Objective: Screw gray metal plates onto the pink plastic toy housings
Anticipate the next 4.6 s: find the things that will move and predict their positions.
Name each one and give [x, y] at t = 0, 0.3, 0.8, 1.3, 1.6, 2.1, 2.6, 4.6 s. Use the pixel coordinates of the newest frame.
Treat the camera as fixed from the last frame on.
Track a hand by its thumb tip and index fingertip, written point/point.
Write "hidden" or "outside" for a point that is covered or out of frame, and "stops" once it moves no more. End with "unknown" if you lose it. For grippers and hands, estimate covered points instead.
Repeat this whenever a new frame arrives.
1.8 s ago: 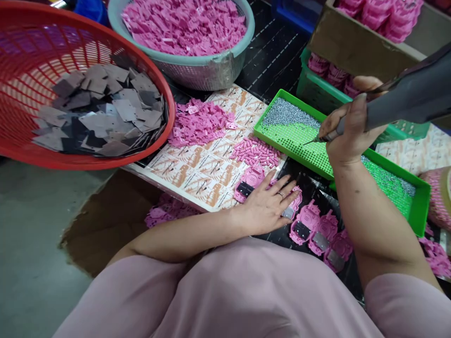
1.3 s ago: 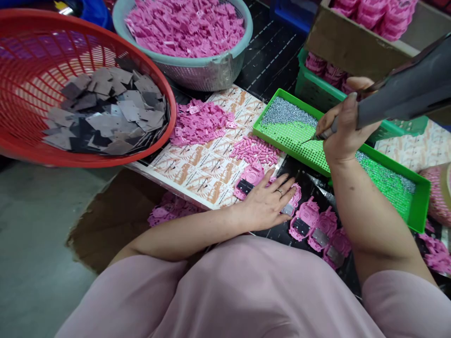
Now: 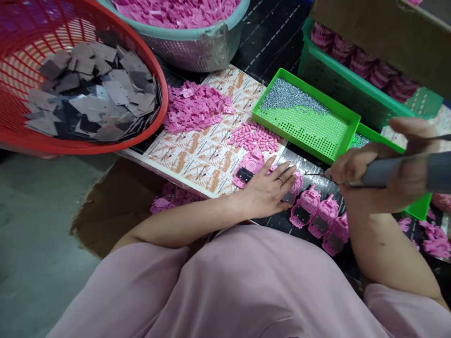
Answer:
gray electric screwdriver: [398, 172] [395, 178] [446, 192] outside outside outside hidden [448, 182]
pink housing with black plate: [304, 208] [304, 208] [304, 208] [305, 205] [302, 189] [302, 187] stops
left hand: [291, 204]/[296, 178] [292, 204]/[296, 178] [282, 202]/[290, 179] [310, 230]/[316, 198] [305, 210]/[311, 182] [306, 208]/[309, 179] [308, 208]/[311, 179] [308, 207]/[312, 180]
right hand: [408, 157]/[403, 124] [364, 169]/[365, 150] unknown

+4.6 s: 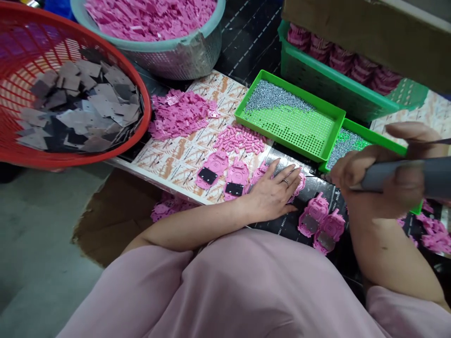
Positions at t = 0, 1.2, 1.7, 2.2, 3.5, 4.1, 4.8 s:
gray electric screwdriver: [402, 177] hidden hidden [440, 96] [395, 166] [410, 114] [417, 93]
pink housing with black plate: [295, 184] [268, 171] stops
pink housing with gray plate: [313, 215] [317, 210] [292, 187] stops
pink housing with gray plate: [329, 231] [330, 232] [309, 204] stops
left hand: [297, 207]/[301, 180] [325, 254]/[342, 225] [313, 230]/[323, 205] [302, 203]/[303, 177] [298, 202]/[299, 178] stops

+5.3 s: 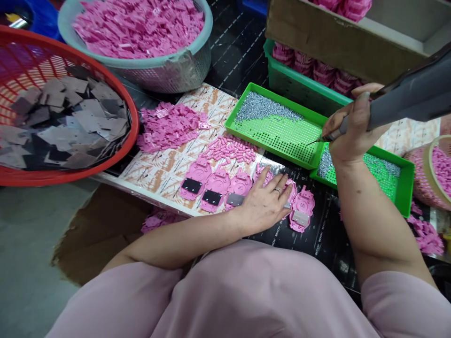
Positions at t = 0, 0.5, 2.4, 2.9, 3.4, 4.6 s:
gray electric screwdriver: [398, 103] [385, 170] [410, 182] [412, 204] [427, 127] [419, 205]
left hand: [291, 209]/[291, 186] [291, 209]/[291, 184] [295, 212]/[296, 187] [305, 229]/[310, 199] stops
right hand: [359, 96]/[355, 96] [396, 167]/[389, 131] outside/[441, 129] [374, 204]/[373, 186] [441, 110]/[422, 97] [418, 206]/[405, 188]

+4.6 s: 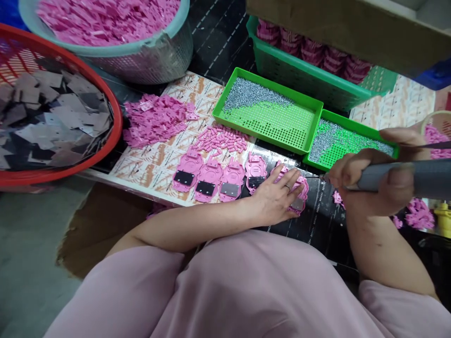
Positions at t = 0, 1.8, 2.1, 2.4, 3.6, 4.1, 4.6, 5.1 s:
gray electric screwdriver: [405, 178] [414, 275] stops
pink housing with black plate: [187, 172] [170, 187] [158, 202] [101, 257] hidden hidden hidden hidden
pink housing with black plate: [208, 180] [200, 195] [193, 207] [131, 255] hidden hidden hidden hidden
pink housing with gray plate: [231, 181] [228, 194] [224, 204] [166, 251] hidden hidden hidden hidden
pink housing with black plate: [256, 174] [256, 174] [258, 177] [206, 217] hidden hidden hidden hidden
pink housing with gray plate: [281, 176] [281, 176] [282, 177] [237, 202] hidden hidden hidden hidden
pink housing with gray plate: [297, 195] [295, 208] [295, 196] [242, 212] hidden hidden hidden hidden
left hand: [299, 215]/[304, 186] [231, 206]/[233, 180] [228, 208]/[232, 188] [170, 246]/[177, 227] [183, 180]/[187, 164] unknown
right hand: [397, 173]/[385, 157] [282, 211]/[283, 191] [262, 206]/[260, 182] [218, 249]/[209, 223] outside outside outside [315, 85]/outside

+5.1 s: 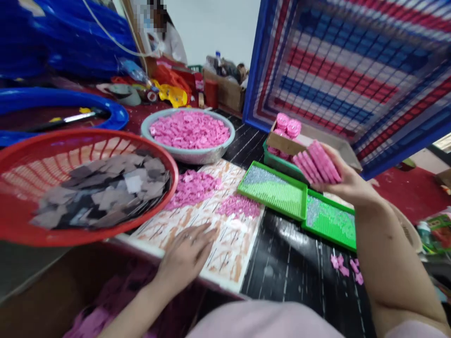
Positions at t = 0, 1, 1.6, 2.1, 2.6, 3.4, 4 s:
pink toy housing with printed face: [326, 161] [303, 258] [300, 267] [337, 271] [310, 271] [341, 272] [347, 287]
pink toy housing with printed face: [303, 169] [282, 267] [284, 267] [298, 270] [292, 257] [264, 250] [244, 243]
pink toy housing with printed face: hidden hidden hidden hidden hidden [324, 280] [301, 273]
pink toy housing with printed face: hidden hidden hidden hidden hidden [339, 277] [323, 279]
left hand: [208, 243]/[217, 231] [280, 279]/[283, 237] [282, 281]/[292, 238] [287, 279]/[302, 245] [296, 274]/[291, 236] [270, 255]/[261, 225] [251, 248]/[241, 226]
right hand: [313, 184]/[318, 143] [297, 277]/[299, 240] [297, 283]/[295, 250] [329, 283]/[334, 252] [306, 282]/[312, 256] [328, 280]/[337, 257] [338, 296]/[341, 273]

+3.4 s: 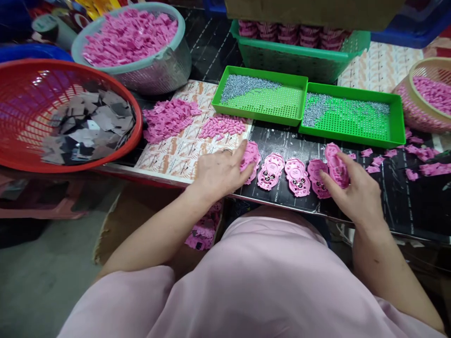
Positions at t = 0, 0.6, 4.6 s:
pink toy housing with printed face: [337, 165] [345, 179] [342, 176]
pink toy housing with printed face: [249, 161] [227, 159] [233, 160]
pink toy housing with printed face: [319, 178] [298, 179] [298, 179]
pink toy housing with printed face: [334, 170] [320, 178] [320, 178]
left hand: [254, 163]/[243, 139] [232, 160]/[224, 146] [181, 134]/[183, 124]
right hand: [320, 175]/[335, 153] [333, 188]/[341, 169] [295, 177]/[288, 163]

